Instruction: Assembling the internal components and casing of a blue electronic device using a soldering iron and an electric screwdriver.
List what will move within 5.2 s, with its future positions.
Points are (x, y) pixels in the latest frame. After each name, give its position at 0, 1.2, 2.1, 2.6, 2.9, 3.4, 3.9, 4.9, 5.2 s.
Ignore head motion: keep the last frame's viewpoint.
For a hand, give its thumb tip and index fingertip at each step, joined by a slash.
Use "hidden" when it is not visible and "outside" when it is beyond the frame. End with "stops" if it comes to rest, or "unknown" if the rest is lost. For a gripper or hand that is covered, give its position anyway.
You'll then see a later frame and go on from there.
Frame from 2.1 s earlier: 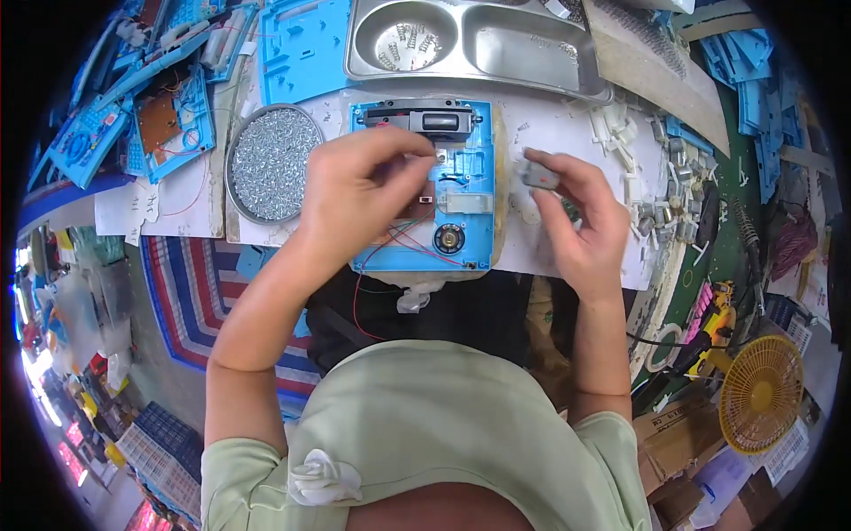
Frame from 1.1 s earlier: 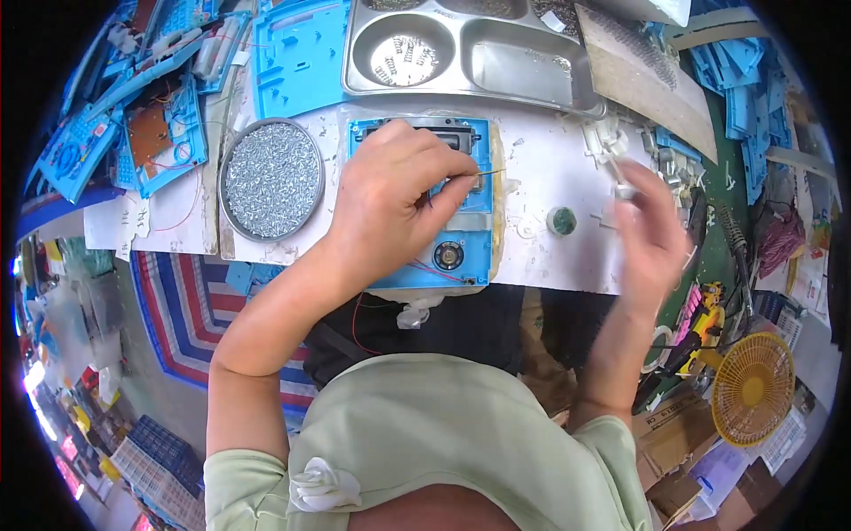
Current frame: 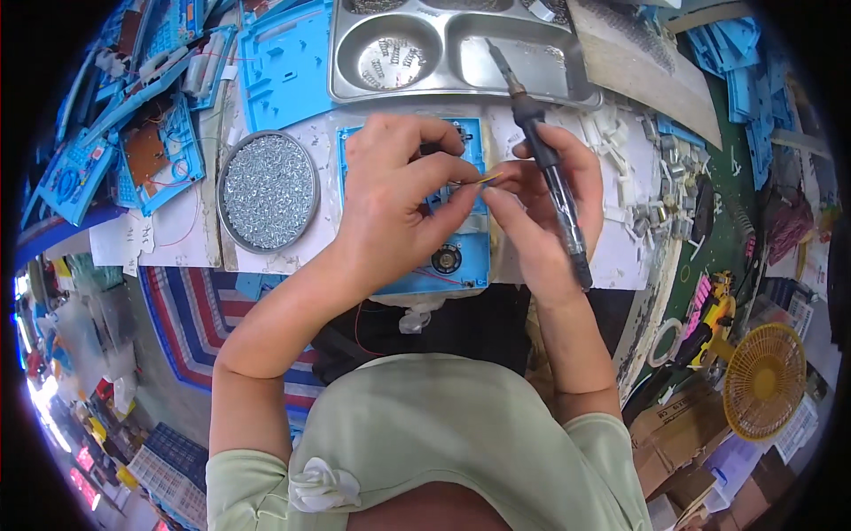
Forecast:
black soldering iron: (543, 157) (571, 268) (543, 258) (544, 258) (553, 256) (568, 250) (558, 244) (547, 243) (554, 241)
thin yellow wires: (487, 178) (472, 185) (468, 187) (468, 186) (467, 185) (467, 182) stops
left hand: (457, 190)/(464, 174) (444, 196)/(450, 184) (441, 195)/(449, 182) (442, 196)/(448, 184) (442, 196)/(448, 184) (444, 196)/(447, 183) (442, 190)/(443, 177) stops
right hand: (486, 196)/(536, 126) (562, 280)/(581, 254) (537, 268)/(556, 246) (536, 268)/(555, 244) (547, 268)/(564, 241) (558, 263)/(578, 235) (548, 259)/(566, 230) (541, 258)/(556, 231) (548, 253)/(563, 229)

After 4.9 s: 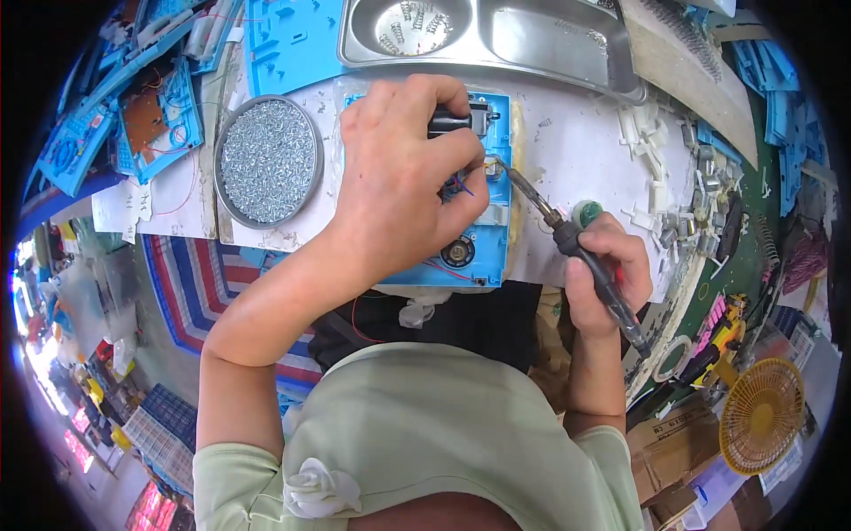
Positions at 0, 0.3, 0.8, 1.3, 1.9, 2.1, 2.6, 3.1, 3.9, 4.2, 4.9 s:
black soldering iron: (582, 255) (590, 254) (594, 255) (602, 251) (608, 194) (534, 133) (531, 117) (555, 132) (551, 248) (540, 237) (549, 245)
thin yellow wires: (491, 161) (490, 159) (491, 159) (471, 185) stops
red and blue wires: hidden hidden hidden (397, 150) (457, 155) (478, 157) (460, 145) (451, 144) (438, 143) (435, 142) (423, 151)
left hand: (464, 174)/(463, 161) (462, 175)/(461, 162) (458, 172)/(461, 160) (394, 193)/(409, 167) (446, 159)/(440, 152) (455, 164)/(450, 159) (450, 161)/(441, 146) (434, 173)/(437, 157) (421, 152)/(412, 143) stops
right hand: (564, 261)/(584, 234) (572, 256)/(592, 233) (576, 257)/(598, 232) (586, 255)/(609, 230) (584, 216)/(622, 166) (488, 168)/(529, 88) (474, 148)/(521, 77) (503, 147)/(546, 85) (524, 248)/(545, 219) (515, 240)/(535, 210) (523, 247)/(539, 218)

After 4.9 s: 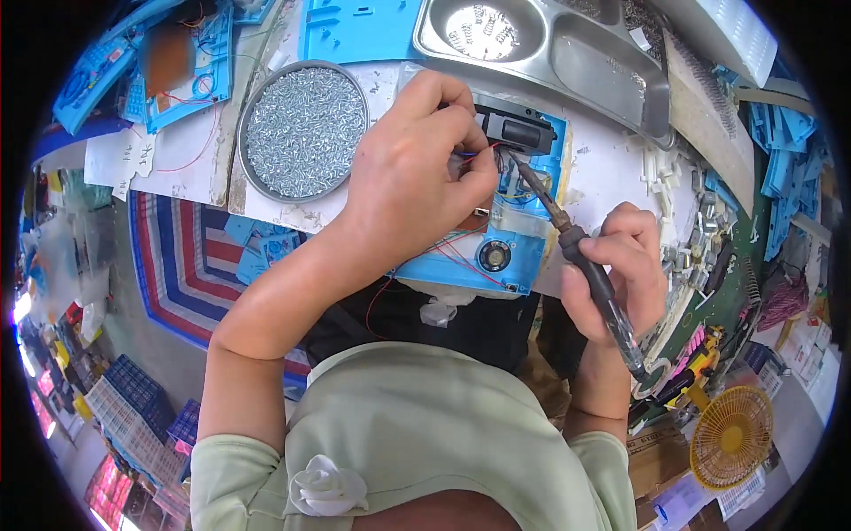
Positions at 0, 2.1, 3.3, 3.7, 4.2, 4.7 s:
black soldering iron: (586, 263) (597, 256) (644, 294) (624, 279) (595, 315) (586, 309)
left hand: (479, 155)/(470, 146) (475, 152)/(472, 141) (516, 218)/(531, 206) (487, 227)/(508, 221) (475, 239)/(495, 229) (474, 237)/(493, 227)
right hand: (559, 261)/(585, 238) (571, 262)/(602, 232) (621, 301)/(658, 273) (601, 290)/(637, 256) (579, 323)/(597, 295) (570, 315)/(582, 287)

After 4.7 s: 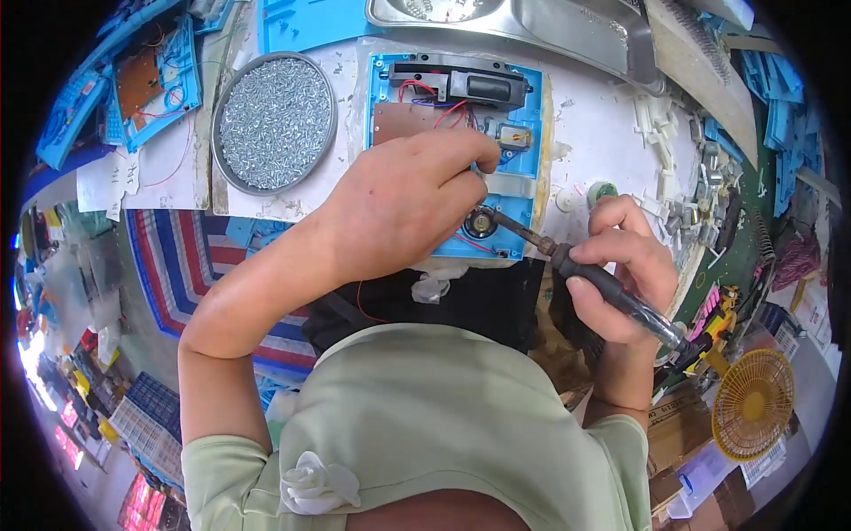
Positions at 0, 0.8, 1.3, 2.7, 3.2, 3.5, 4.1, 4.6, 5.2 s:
black soldering iron: (588, 272) (624, 267) (608, 273) (623, 283) (641, 283) (642, 282) (686, 303) (754, 349) (778, 287)
left hand: (459, 206)/(476, 191) (456, 203)/(476, 189) (461, 208)/(474, 198) (462, 208)/(472, 194) (438, 212)/(473, 198) (450, 204)/(484, 192) (447, 229)/(483, 213) (450, 222)/(476, 197) (406, 214)/(432, 182)
right hand: (571, 280)/(580, 248) (605, 282)/(622, 240) (585, 287)/(604, 246) (599, 297)/(623, 256) (618, 297)/(643, 254) (621, 296)/(643, 255) (669, 308)/(687, 278) (759, 338)/(761, 336) (555, 247)/(577, 233)

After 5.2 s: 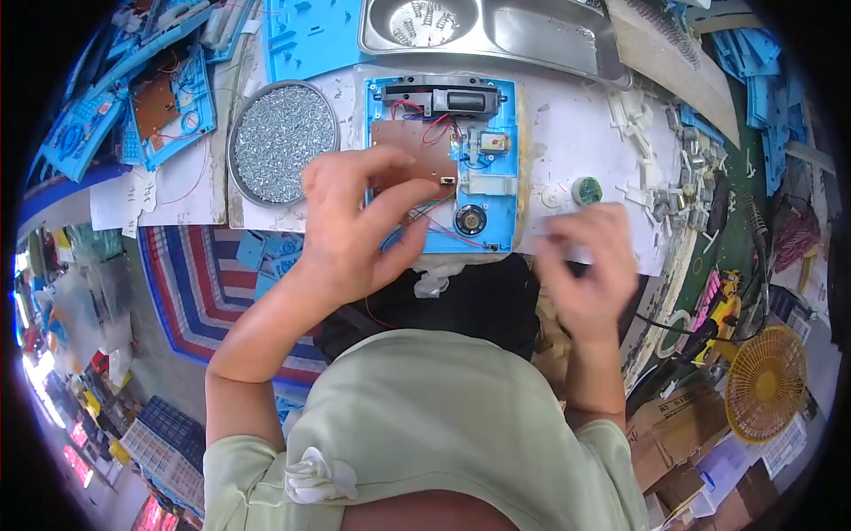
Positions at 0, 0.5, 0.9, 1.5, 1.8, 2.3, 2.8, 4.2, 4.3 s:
thin yellow wires: (476, 153) (476, 153) (494, 139) (476, 117) (476, 117) (476, 117) (499, 126) hidden hidden
left hand: (405, 219)/(426, 186) (432, 222)/(461, 199) (453, 202)/(477, 165) (472, 173)/(474, 138) (478, 174)/(475, 138) (461, 179)/(463, 140) (459, 174)/(464, 135) (423, 131)/(481, 72) (393, 122)/(434, 65)
right hand: (545, 240)/(563, 224) (478, 232)/(493, 226) (503, 145)/(527, 146) (519, 144)/(535, 146) (515, 144)/(539, 148) (508, 163)/(516, 113) (506, 156)/(516, 132) (749, 59)/(764, 76) (752, 64)/(765, 81)

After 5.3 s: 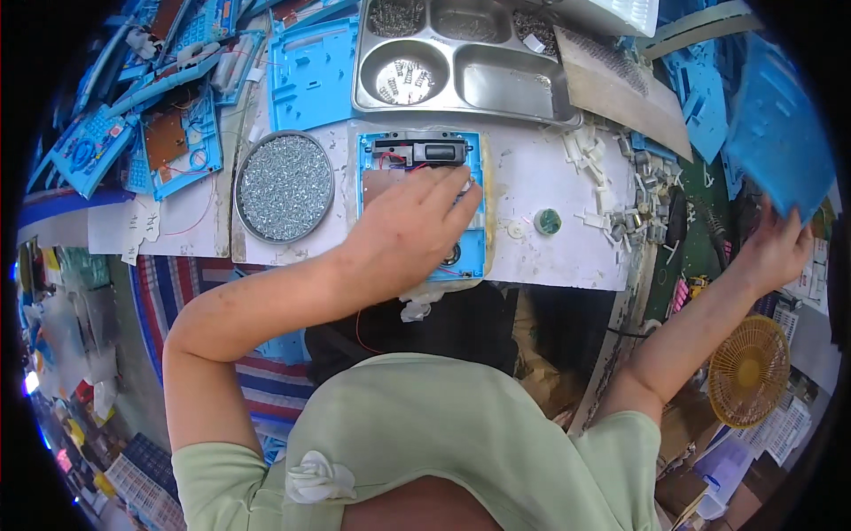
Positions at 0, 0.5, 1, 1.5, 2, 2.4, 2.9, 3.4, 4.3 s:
blue plastic back cover: (779, 130) (726, 142) (672, 120) (658, 131) (529, 67) (457, 87) (452, 198) (424, 200) (418, 204)
left hand: (444, 228)/(473, 191) (408, 229)/(438, 205) (417, 218)/(439, 183) (423, 211)/(448, 183) (331, 75)/(414, 112) (354, 66)/(390, 43) (404, 236)/(398, 154) (390, 233)/(374, 165) (290, 195)/(281, 195)
right hand: (793, 204)/(796, 200) (742, 247)/(750, 238) (713, 227)/(725, 213) (695, 233)/(709, 225) (582, 151)/(605, 138) (580, 97)/(574, 41) (501, 256)/(525, 204) (477, 242)/(482, 186) (474, 216)/(468, 191)

